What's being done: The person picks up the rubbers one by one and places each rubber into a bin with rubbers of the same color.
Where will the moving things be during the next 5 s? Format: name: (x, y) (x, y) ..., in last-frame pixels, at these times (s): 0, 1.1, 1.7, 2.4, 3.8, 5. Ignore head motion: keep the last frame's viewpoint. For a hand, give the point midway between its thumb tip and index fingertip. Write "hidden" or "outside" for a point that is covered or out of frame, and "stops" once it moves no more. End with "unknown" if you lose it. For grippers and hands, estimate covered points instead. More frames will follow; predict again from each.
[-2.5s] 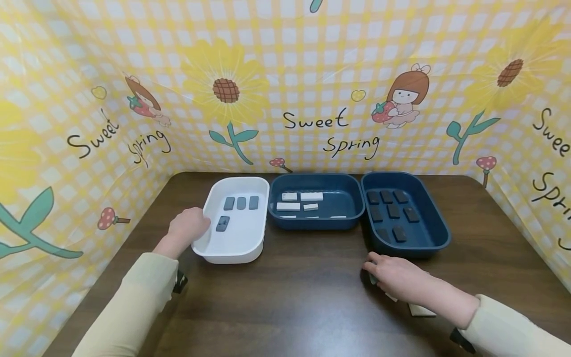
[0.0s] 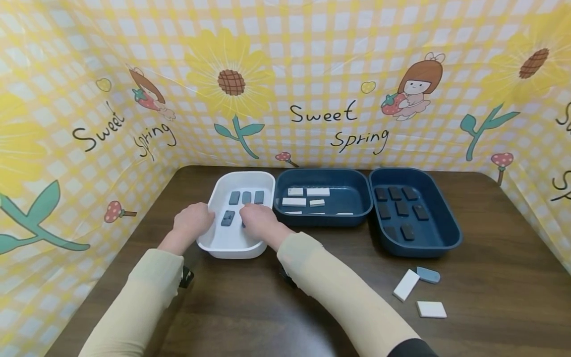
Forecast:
right hand: (236, 222) (233, 217) (230, 206) (303, 197) (418, 284) (412, 282)

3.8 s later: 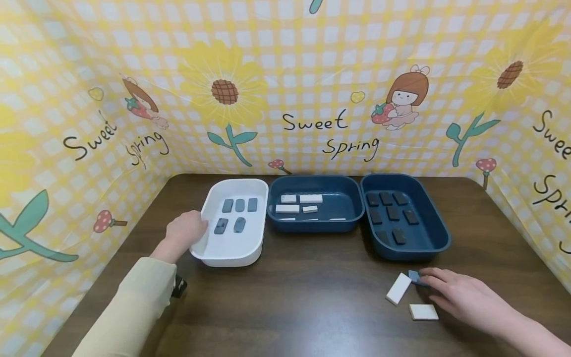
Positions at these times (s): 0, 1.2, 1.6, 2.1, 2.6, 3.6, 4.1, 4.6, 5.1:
blue-gray rounded rubber: (418, 278) (426, 287) (426, 290) (428, 289) (380, 261) (269, 228) (250, 224) (249, 225) hidden
right hand: (411, 288) (405, 286) (409, 289) (411, 290) (366, 260) (258, 230) (238, 226) (238, 225) (241, 218)

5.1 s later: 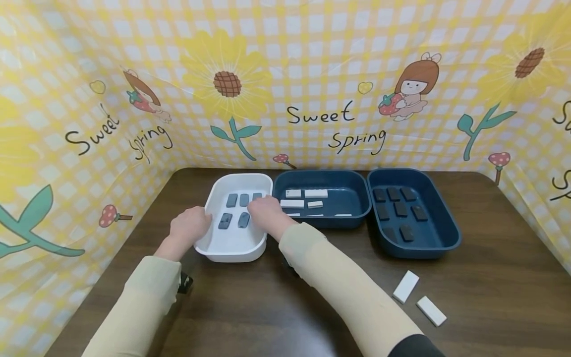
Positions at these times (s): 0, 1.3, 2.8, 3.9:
right hand: (244, 213) (242, 208) (364, 270) (388, 290)

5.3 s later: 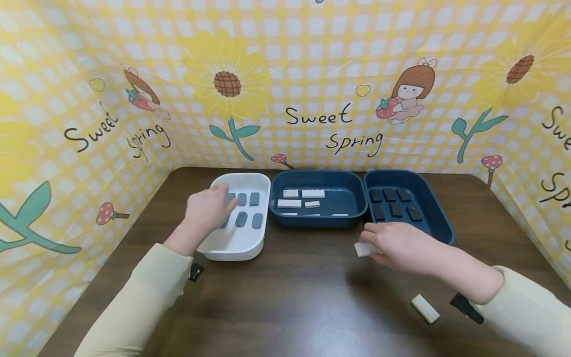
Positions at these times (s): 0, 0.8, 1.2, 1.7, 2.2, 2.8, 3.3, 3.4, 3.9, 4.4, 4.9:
long white rectangular rubber: (364, 249) (344, 195) (336, 201) (335, 210) (336, 207) (334, 207) (335, 206) (341, 207) stops
left hand: (222, 198) (270, 212) (268, 215) stops
right hand: (354, 250) (334, 200) (326, 203) (326, 209) (327, 207) (325, 205) (326, 203) (327, 202) (335, 196) (355, 221) (377, 252)

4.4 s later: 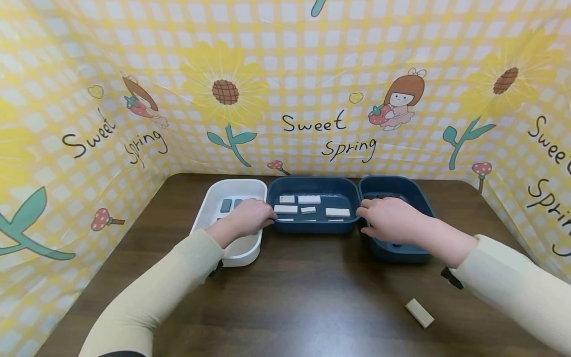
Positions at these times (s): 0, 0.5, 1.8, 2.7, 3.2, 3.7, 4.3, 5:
white rectangular rubber: (419, 313) (419, 313) (417, 310) (407, 298) (380, 257) (342, 212) (328, 195) hidden
right hand: (351, 226) (372, 256) (400, 312) (390, 297) (365, 258) (331, 215) (317, 194) unknown

